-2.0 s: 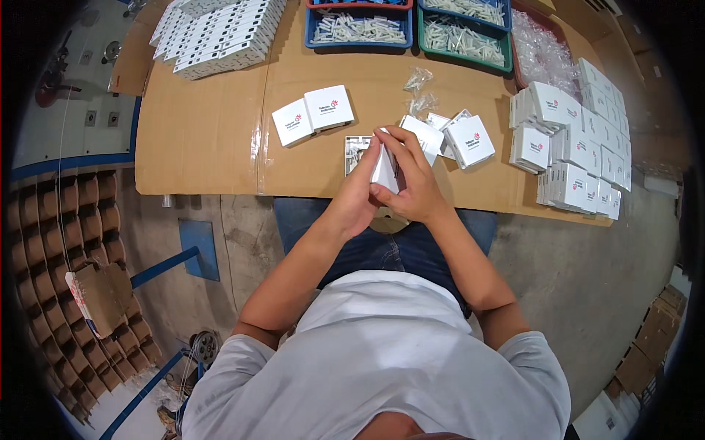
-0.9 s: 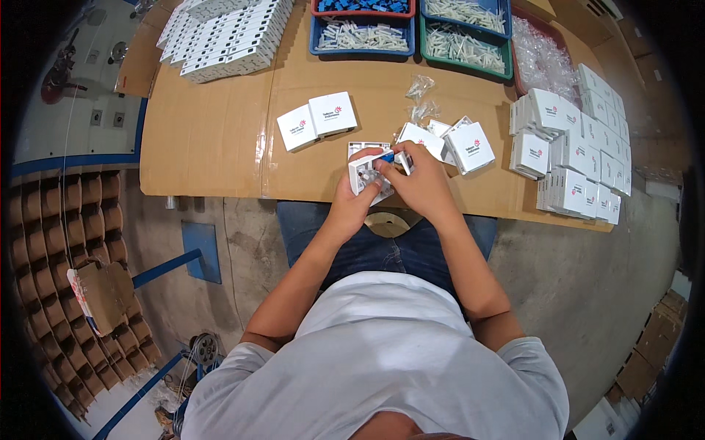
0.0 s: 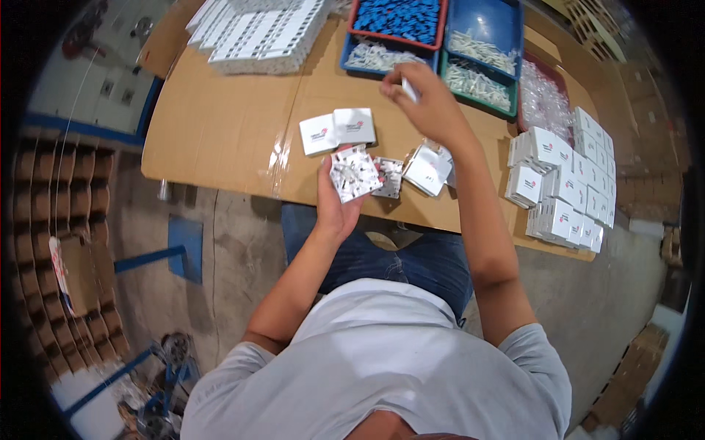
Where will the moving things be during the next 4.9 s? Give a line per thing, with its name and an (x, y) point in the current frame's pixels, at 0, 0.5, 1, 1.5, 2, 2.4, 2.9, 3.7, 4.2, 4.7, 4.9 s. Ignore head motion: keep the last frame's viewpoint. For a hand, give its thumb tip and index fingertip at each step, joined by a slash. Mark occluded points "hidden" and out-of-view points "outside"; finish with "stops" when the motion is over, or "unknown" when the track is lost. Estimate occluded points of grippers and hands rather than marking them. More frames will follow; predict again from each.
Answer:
white plastic box with red logo: (355, 174) (369, 176) (382, 183) (397, 132) (406, 135) stops
white plastic box with red logo: (355, 125) (355, 125) (355, 125) (355, 125) (371, 134) (376, 173) (389, 185) (359, 179) stops
small blue connector: hidden hidden hidden hidden hidden hidden (402, 172) (366, 161) stops
small clear plastic bag of parts: hidden hidden hidden hidden hidden hidden (386, 179) (387, 180) (425, 161) (429, 167) (426, 162)
left hand: (326, 158)/(353, 146) (345, 161)/(368, 151) (356, 158)/(386, 158) (353, 144)/(335, 105) (369, 161)/(363, 115) (357, 154)/(384, 160) (367, 168)/(398, 164) (352, 171)/(361, 152) (359, 178)/(362, 153) stops
right hand: (385, 89)/(392, 76) (375, 182)/(381, 176) (398, 185)/(416, 138) (385, 149)/(387, 113) (357, 139)/(373, 105) (366, 193)/(369, 153) (405, 175)/(403, 148) (393, 179)/(397, 175) (424, 160)/(424, 156) (428, 160)/(425, 155) (433, 156)/(442, 148)

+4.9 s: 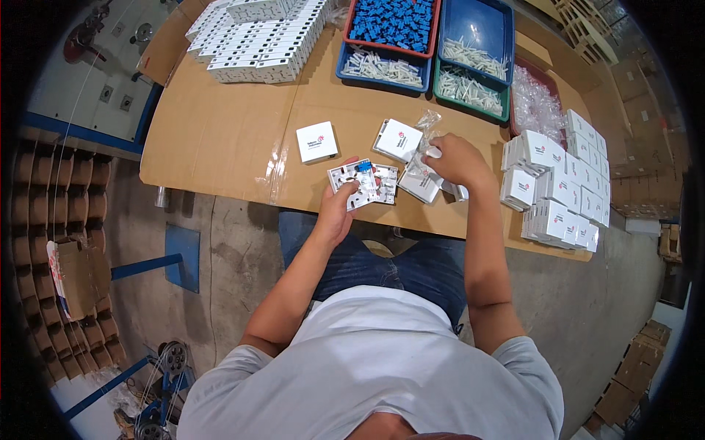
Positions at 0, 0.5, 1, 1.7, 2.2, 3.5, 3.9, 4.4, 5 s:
white plastic box with red logo: (354, 184) (358, 183) (328, 174) (370, 195) (472, 133) (478, 150) stops
white plastic box with red logo: (316, 142) (316, 142) (316, 142) (316, 142) (320, 140) (389, 188) (393, 194) (396, 200) (381, 193)
small blue connector: (363, 166) (372, 167) (387, 168) hidden hidden hidden hidden hidden hidden
left hand: (357, 185)/(357, 160) (370, 193)/(365, 163) (342, 177)/(328, 152) (354, 173)/(383, 174) (332, 152)/(300, 126) (383, 165)/(400, 172) (381, 176)/(401, 175) (382, 186)/(401, 184) (388, 203)/(389, 167)
right hand: (425, 160)/(434, 153) (364, 175)/(378, 167) (385, 170)/(395, 161) (361, 223)/(357, 167) (457, 130)/(475, 114) (382, 214)/(383, 154) (376, 211)/(387, 166) (383, 216)/(390, 176) (390, 185)/(404, 182)

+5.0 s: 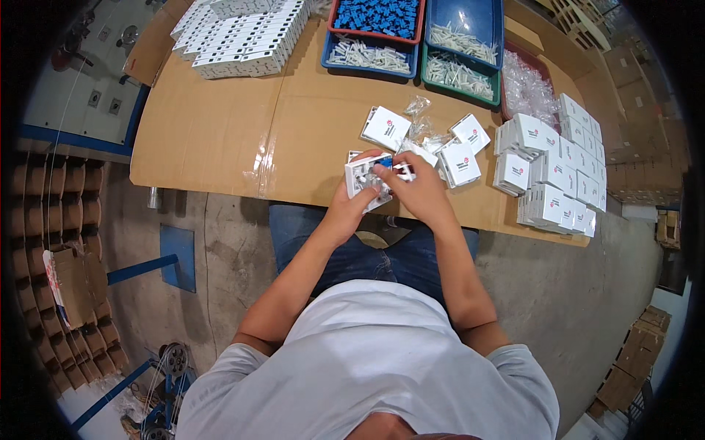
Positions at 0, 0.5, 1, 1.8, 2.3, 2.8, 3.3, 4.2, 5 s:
white plastic box with red logo: (369, 179) (313, 164) (330, 165) (340, 169) (369, 177) (367, 181) (369, 180) (392, 205) (378, 167)
left hand: (378, 191)/(378, 153) (323, 166)/(314, 139) (309, 150)/(337, 133) (316, 152)/(346, 142) (346, 156)/(378, 161) (349, 157)/(379, 160) (373, 181)/(383, 176) (397, 207)/(402, 202) (374, 181)/(376, 167)
right hand: (380, 172)/(394, 169) (384, 159)/(393, 150) (375, 98)/(383, 86) (422, 146)/(427, 136) (360, 212)/(368, 146) (357, 218)/(360, 152) (365, 216)/(364, 151) (387, 162)/(390, 176) (391, 166)/(391, 163)

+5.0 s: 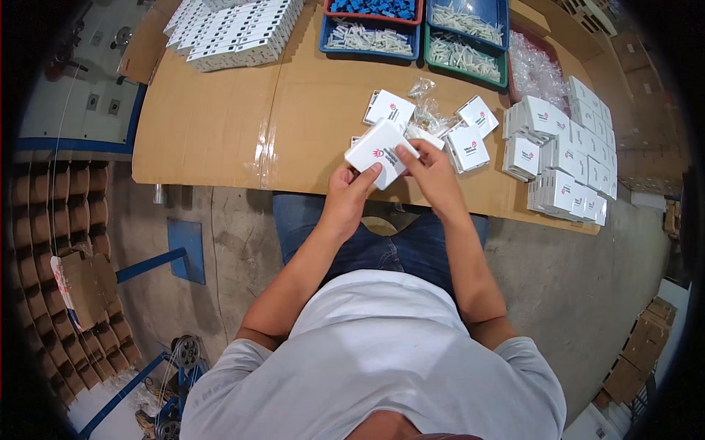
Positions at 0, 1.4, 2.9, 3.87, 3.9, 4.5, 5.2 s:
white plastic box with red logo: (381, 153) (437, 163) (542, 117) stops
white plastic box with red logo: (467, 148) (467, 148) (467, 148) (464, 144) (466, 145) (461, 174) (457, 173)
left hand: (378, 167)/(380, 153) (413, 178)/(406, 166) (524, 128)/(530, 92) (430, 148)/(434, 148) (431, 150)/(435, 150) (443, 147)/(465, 153) (440, 146)/(462, 153)
right hand: (395, 151)/(396, 148) (433, 189)/(436, 169) (563, 127)/(565, 129) (454, 162)/(479, 133) (457, 162)/(482, 133) (449, 210)/(471, 162) (443, 210)/(461, 163)

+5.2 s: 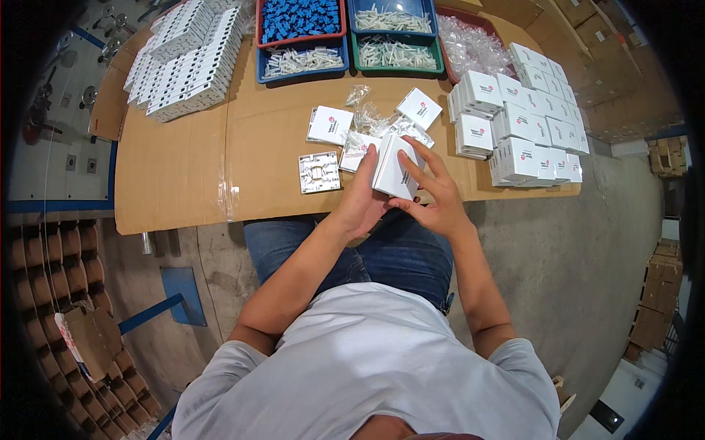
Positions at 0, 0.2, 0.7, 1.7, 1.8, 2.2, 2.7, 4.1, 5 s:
white plastic box with red logo: (419, 108) (419, 108) (419, 108) (419, 108) (419, 108) (419, 108) (419, 108) (419, 108) (406, 100)
white plastic box with red logo: (398, 167) (397, 166) (396, 162) (398, 159) (400, 168) (411, 179) (418, 177) (531, 101) (536, 97)
left hand: (372, 145)/(403, 146) (376, 147)/(405, 148) (392, 164)/(398, 155) (388, 177)/(387, 157) (391, 178)/(380, 145) (399, 189)/(400, 164) (402, 180)/(405, 164) (393, 201)/(398, 187) (384, 189)/(386, 176)

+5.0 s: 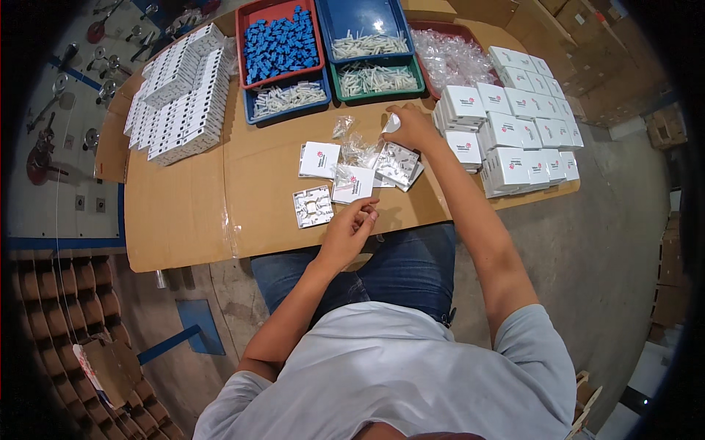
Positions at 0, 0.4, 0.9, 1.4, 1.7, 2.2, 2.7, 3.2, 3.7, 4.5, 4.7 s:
white plastic box with red logo: (392, 123) (375, 155) (366, 188) (361, 192) (360, 195) (359, 197) (353, 176) (355, 204) (383, 243) (554, 115) (545, 107)
left hand: (375, 217)/(377, 204) (341, 156)/(364, 154) (342, 172)/(371, 166) (337, 176)/(371, 166) (339, 177)/(365, 168) (339, 179)/(368, 169) (347, 191)/(341, 168) (354, 216)/(348, 192) (387, 228)/(377, 184) (354, 207)/(350, 188) (349, 223)/(347, 208)
right hand: (388, 139)/(389, 109) (382, 177)/(376, 124) (373, 222)/(362, 165) (368, 221)/(359, 163) (363, 230)/(351, 173) (367, 234)/(349, 180) (376, 186)/(379, 165) (370, 216)/(371, 192) (396, 255)/(382, 196) (541, 119)/(560, 115) (533, 108)/(548, 107)

